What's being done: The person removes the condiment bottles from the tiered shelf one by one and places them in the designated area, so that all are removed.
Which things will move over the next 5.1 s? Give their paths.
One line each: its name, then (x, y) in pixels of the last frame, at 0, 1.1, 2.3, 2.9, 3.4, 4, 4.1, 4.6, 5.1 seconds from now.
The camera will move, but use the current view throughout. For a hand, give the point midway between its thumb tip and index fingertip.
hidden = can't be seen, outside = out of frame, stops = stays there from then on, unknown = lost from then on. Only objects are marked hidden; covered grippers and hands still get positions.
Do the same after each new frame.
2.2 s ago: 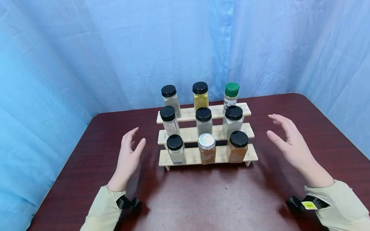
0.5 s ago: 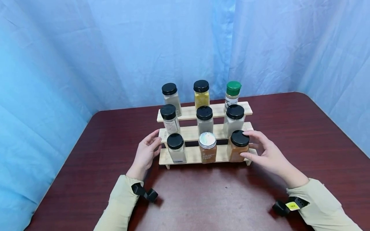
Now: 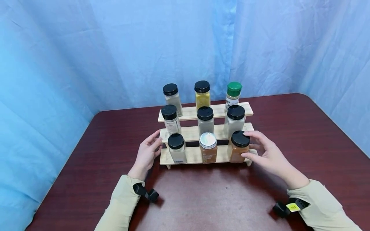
black-lidded jar of orange-brown spice: (239, 147) (249, 142) (270, 129) (264, 123) (262, 120) stops
right hand: (245, 145) (259, 139) (275, 126) (269, 119) (267, 116) (267, 115) stops

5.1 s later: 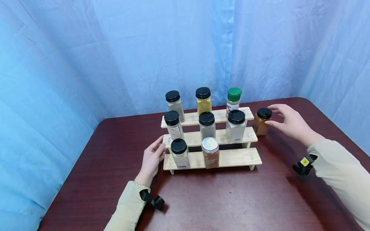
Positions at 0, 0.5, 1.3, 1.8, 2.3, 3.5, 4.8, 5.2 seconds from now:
right hand: (269, 116) (274, 113) (264, 121) (235, 139) (216, 146) (213, 152) (214, 154) (219, 154)

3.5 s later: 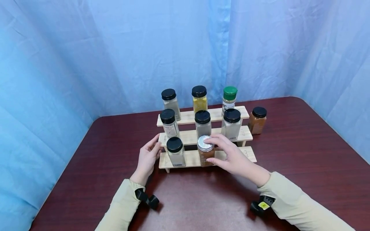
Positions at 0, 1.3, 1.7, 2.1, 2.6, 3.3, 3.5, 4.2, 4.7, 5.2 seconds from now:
silver-lidded jar of brown spice: (206, 151) (205, 154) (209, 153) (220, 153) (243, 150) (267, 144) (273, 142) (283, 137) (285, 131) (283, 127)
right hand: (209, 150) (209, 152) (214, 152) (225, 153) (248, 149) (270, 142) (277, 140) (287, 134) (290, 128) (288, 124)

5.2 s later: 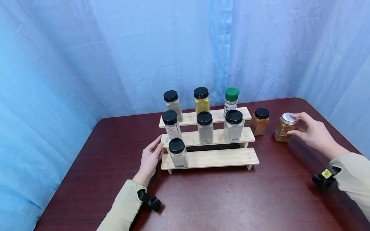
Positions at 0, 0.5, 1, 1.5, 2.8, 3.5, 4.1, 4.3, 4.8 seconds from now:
silver-lidded jar of brown spice: (286, 128) (283, 124) (281, 122) stops
right hand: (291, 125) (289, 121) (287, 118) (286, 117) (289, 117) (273, 125) (238, 138) (224, 141) (199, 148)

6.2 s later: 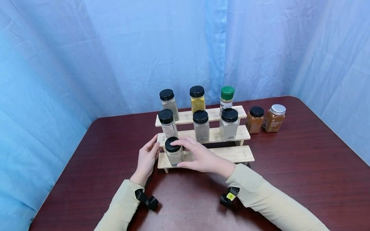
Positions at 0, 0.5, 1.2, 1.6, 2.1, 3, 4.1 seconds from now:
black-lidded jar of off-white powder: (174, 152) (174, 152) (175, 152) (176, 154) (188, 156) (219, 155) (281, 141)
right hand: (177, 154) (177, 152) (179, 152) (179, 152) (191, 156) (222, 155) (285, 138)

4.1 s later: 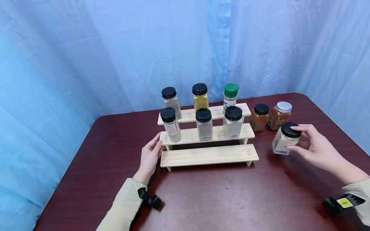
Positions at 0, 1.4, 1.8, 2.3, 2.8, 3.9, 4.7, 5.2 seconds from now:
black-lidded jar of off-white powder: (286, 139) (304, 121) (303, 117) (302, 115) stops
right hand: (291, 137) (310, 118) (309, 114) (308, 111) (308, 110) (305, 106) (268, 114) (249, 120)

